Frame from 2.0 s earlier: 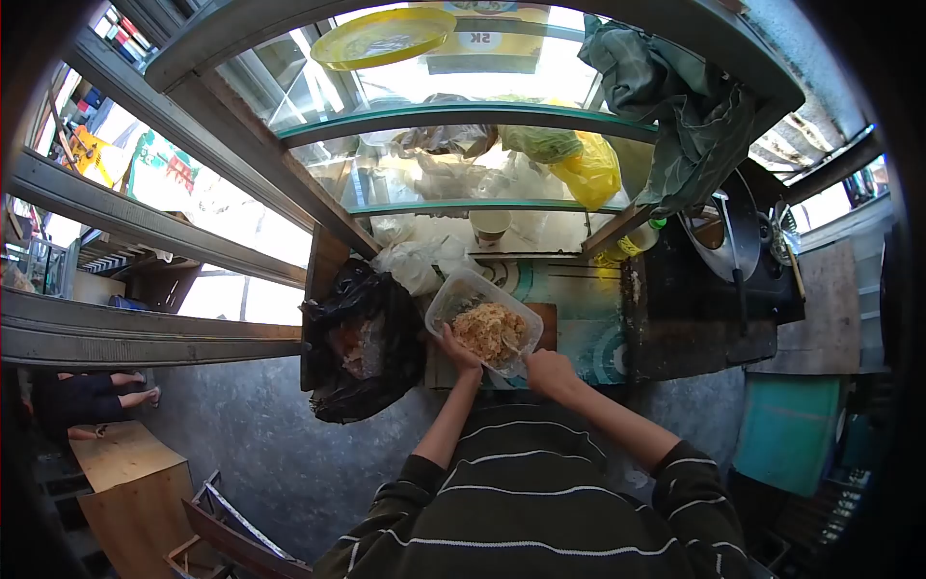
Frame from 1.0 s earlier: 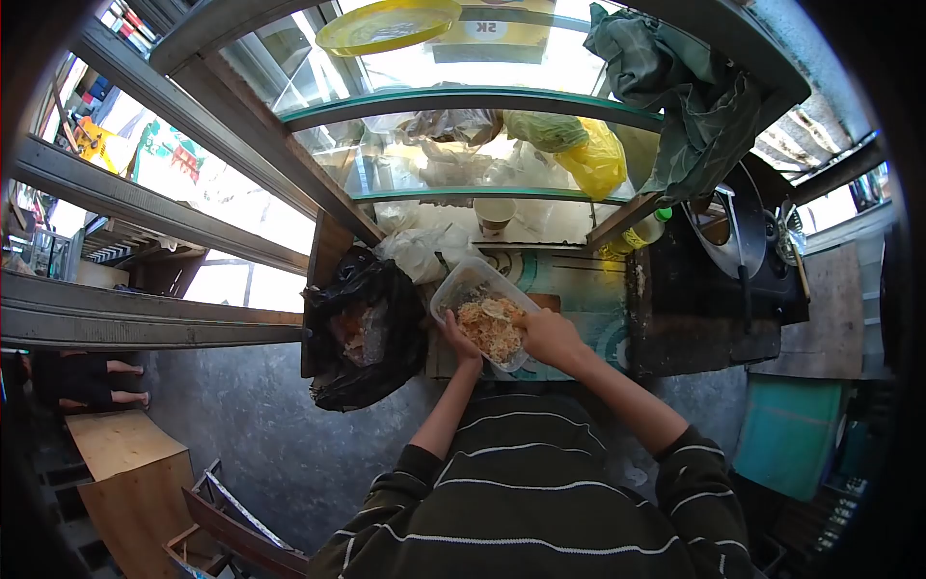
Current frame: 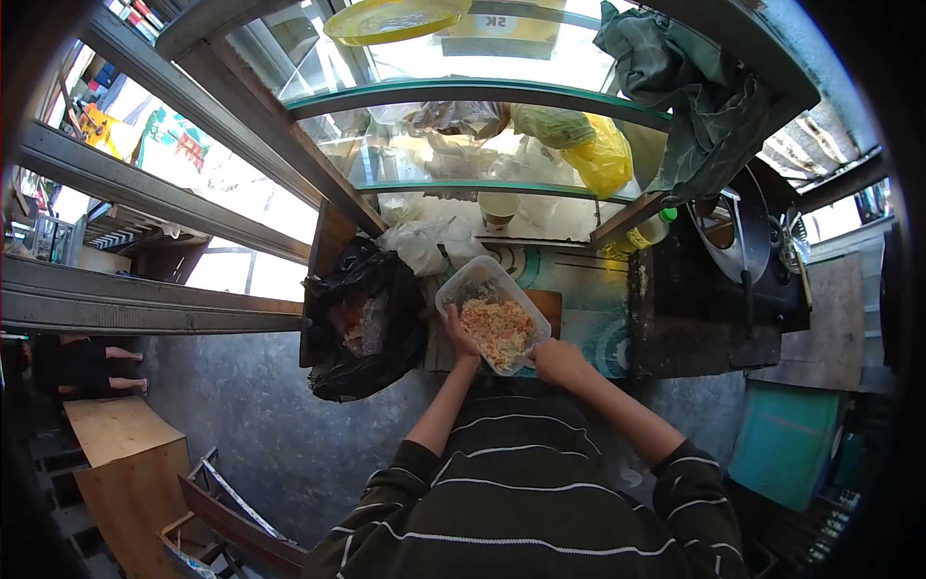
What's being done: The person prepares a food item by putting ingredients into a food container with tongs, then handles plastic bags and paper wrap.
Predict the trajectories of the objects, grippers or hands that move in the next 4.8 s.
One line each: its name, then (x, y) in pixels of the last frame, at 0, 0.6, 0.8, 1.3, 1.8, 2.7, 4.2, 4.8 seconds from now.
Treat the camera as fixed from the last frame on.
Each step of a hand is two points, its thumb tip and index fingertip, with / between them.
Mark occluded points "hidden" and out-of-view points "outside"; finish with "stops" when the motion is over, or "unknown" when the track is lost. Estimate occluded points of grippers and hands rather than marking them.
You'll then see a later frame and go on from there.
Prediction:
wooden mixing spoon: (522, 355) (521, 354) (518, 362) (523, 359) (549, 344) hidden hidden (498, 286)
left hand: (451, 306)/(455, 293) (451, 310)/(457, 297) (454, 305)/(462, 294) (458, 307)/(466, 298) (461, 303)/(462, 291) (409, 234)/(411, 222) (399, 234)/(395, 228) (407, 237)/(400, 232)
right hand: (542, 364)/(533, 360) (537, 358)/(532, 358) (550, 347)/(540, 346) (542, 350)/(544, 350) (574, 338)/(569, 336) (438, 220)/(440, 221) (465, 217)/(454, 227) (482, 217)/(471, 227)

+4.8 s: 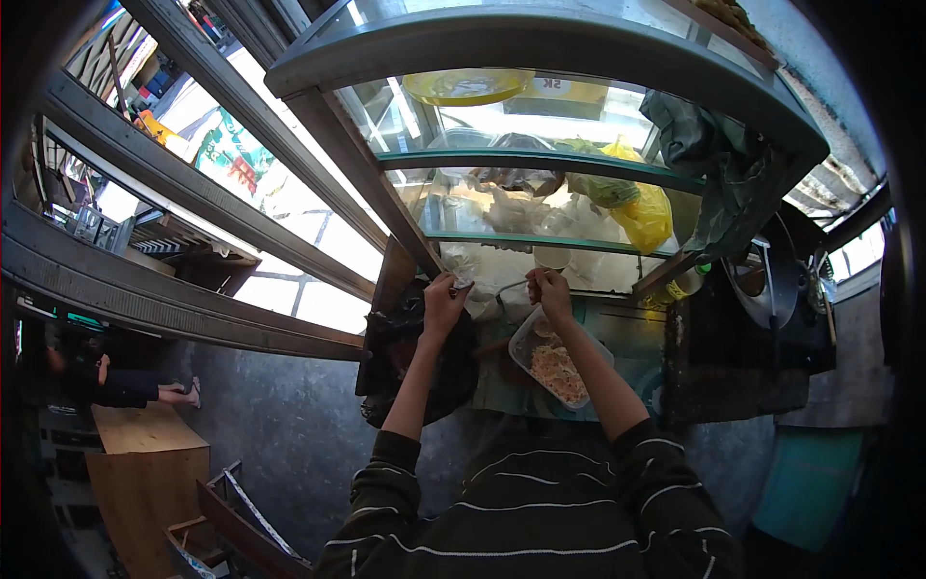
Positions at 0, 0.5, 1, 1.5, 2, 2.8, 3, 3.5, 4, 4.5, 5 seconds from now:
white plastic spoon: (514, 285) (519, 287) (518, 286) (530, 283) (599, 344) (534, 285) (499, 288) (502, 286) (516, 279) (586, 316) (601, 357)
left hand: (470, 284)/(464, 278) (472, 289)/(466, 284) (474, 295)/(461, 284) (472, 298)/(459, 291) (476, 294)/(462, 284) (474, 294)/(460, 287) (472, 292)/(458, 282) (468, 288)/(457, 278) (461, 288)/(457, 279) (467, 309)/(448, 292) (564, 284)/(523, 241)
right hand: (538, 268)/(527, 278) (546, 271)/(536, 279) (550, 271)/(539, 277) (565, 271)/(553, 277) (640, 349)/(629, 350) (570, 292)/(562, 289) (512, 288)/(506, 285) (518, 268)/(509, 277) (547, 261)/(536, 268) (629, 318)/(617, 320) (628, 373)/(622, 372)

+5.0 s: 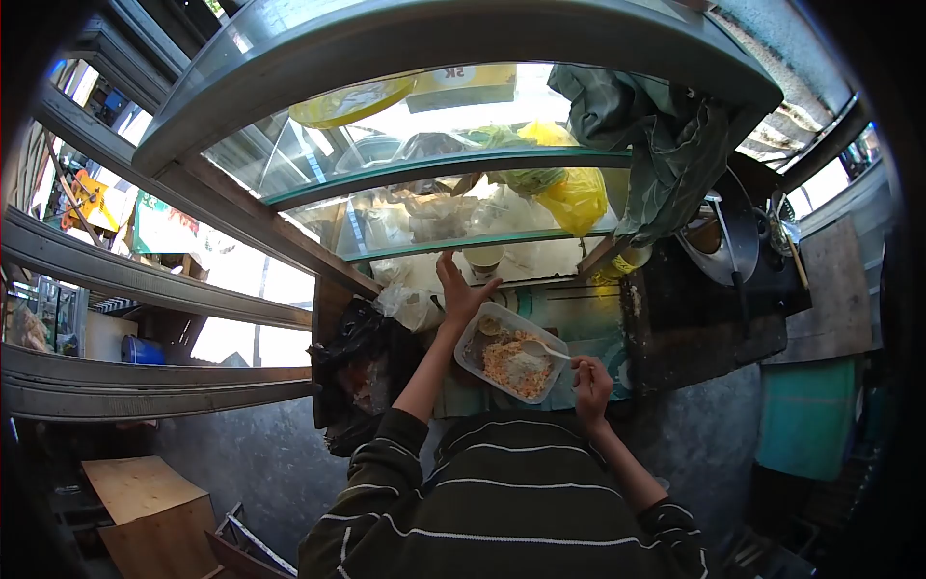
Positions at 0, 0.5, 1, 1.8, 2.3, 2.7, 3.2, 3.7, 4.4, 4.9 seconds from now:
white plastic spoon: (550, 352) (534, 267) (516, 253) (520, 265) (539, 360) (543, 270) (517, 260) (520, 258) (552, 351) (539, 298)
left hand: (498, 281)/(447, 245) (502, 263)/(461, 235) (505, 260)/(464, 232) (505, 262)/(463, 233) (503, 264)/(462, 233) (504, 266)/(467, 234) (506, 269)/(478, 243) (504, 266)/(469, 236) (463, 345)/(445, 325) (482, 372)/(451, 365)
right hand: (581, 363)/(575, 363) (574, 267)/(560, 269) (542, 244)/(531, 249) (563, 261)/(549, 264) (570, 374)/(565, 370) (581, 271)/(567, 272) (546, 252)/(534, 256) (554, 256)/(541, 258) (595, 350)/(584, 352) (592, 307)/(576, 305)

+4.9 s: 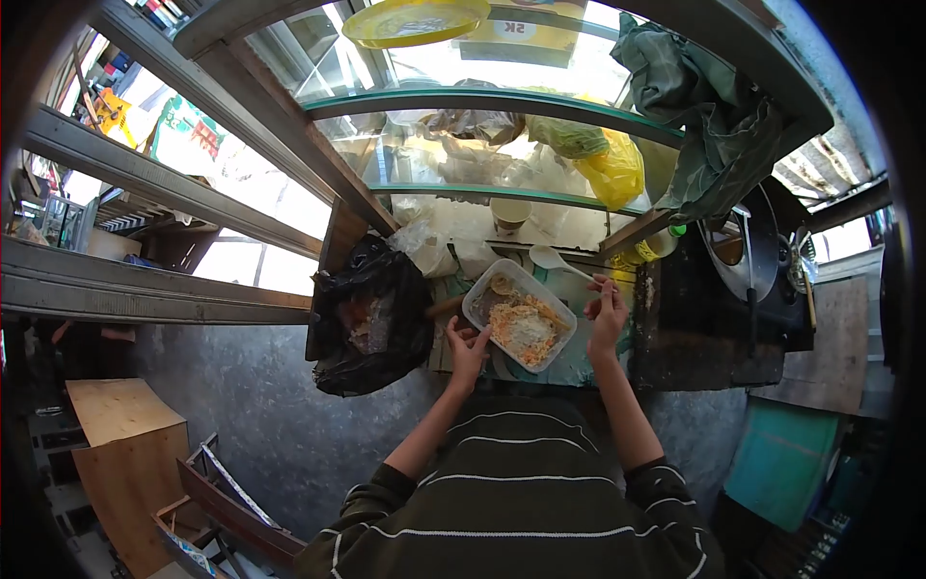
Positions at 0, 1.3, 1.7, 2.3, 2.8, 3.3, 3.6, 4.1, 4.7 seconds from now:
white plastic spoon: (561, 263) (549, 319) (544, 336) (543, 223) (527, 228) (522, 230) (556, 219) (552, 237) (556, 243)
left hand: (488, 328)/(457, 316) (498, 329)/(490, 321) (503, 328)/(482, 316) (500, 334)/(489, 321) (499, 331)/(476, 314) (500, 335)/(483, 316) (499, 334)/(482, 317) (493, 335)/(497, 329) (501, 337)/(477, 311)
right hand: (612, 283)/(597, 278) (585, 321)/(579, 321) (573, 350)/(569, 347) (583, 229)/(569, 224) (550, 245)/(544, 235) (547, 250)/(540, 241) (592, 239)/(582, 231) (583, 249)/(584, 247) (562, 330)/(567, 323)

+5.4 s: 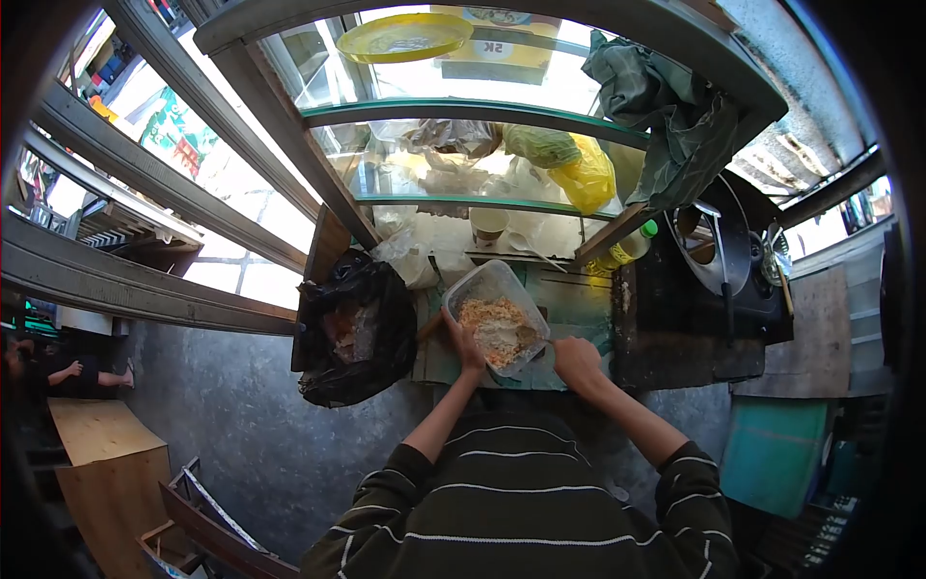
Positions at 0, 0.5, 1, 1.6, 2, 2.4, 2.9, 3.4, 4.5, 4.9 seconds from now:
wooden mixing spoon: (532, 337) (519, 354) (516, 348) (514, 347) (509, 344) (504, 346) (503, 363) (519, 335) (509, 353) (483, 329)
right hand: (561, 355)/(561, 353) (529, 361)/(529, 358) (538, 363)/(536, 363) (535, 342)/(538, 344) (524, 351)/(526, 352) (523, 358)/(524, 361) (518, 363)/(519, 361) (544, 340)/(540, 334) (526, 356)/(527, 358) (496, 350)/(498, 350)

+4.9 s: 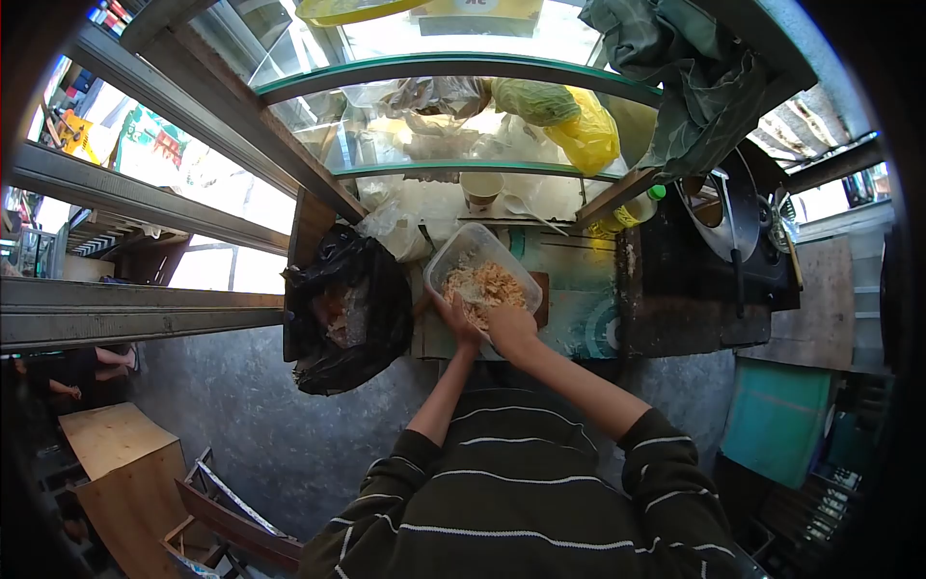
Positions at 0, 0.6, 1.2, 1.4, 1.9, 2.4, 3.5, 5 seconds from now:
wooden mixing spoon: (482, 301) (490, 319) (506, 289) (490, 319) (507, 311) (512, 319) (497, 317) (519, 309)
right hand: (496, 324)/(498, 324) (506, 339)/(509, 339) (524, 308)/(525, 308) (504, 337)/(506, 339) (526, 329)/(526, 331) (529, 334)/(527, 333) (514, 318)/(514, 319) (537, 307)/(539, 309)

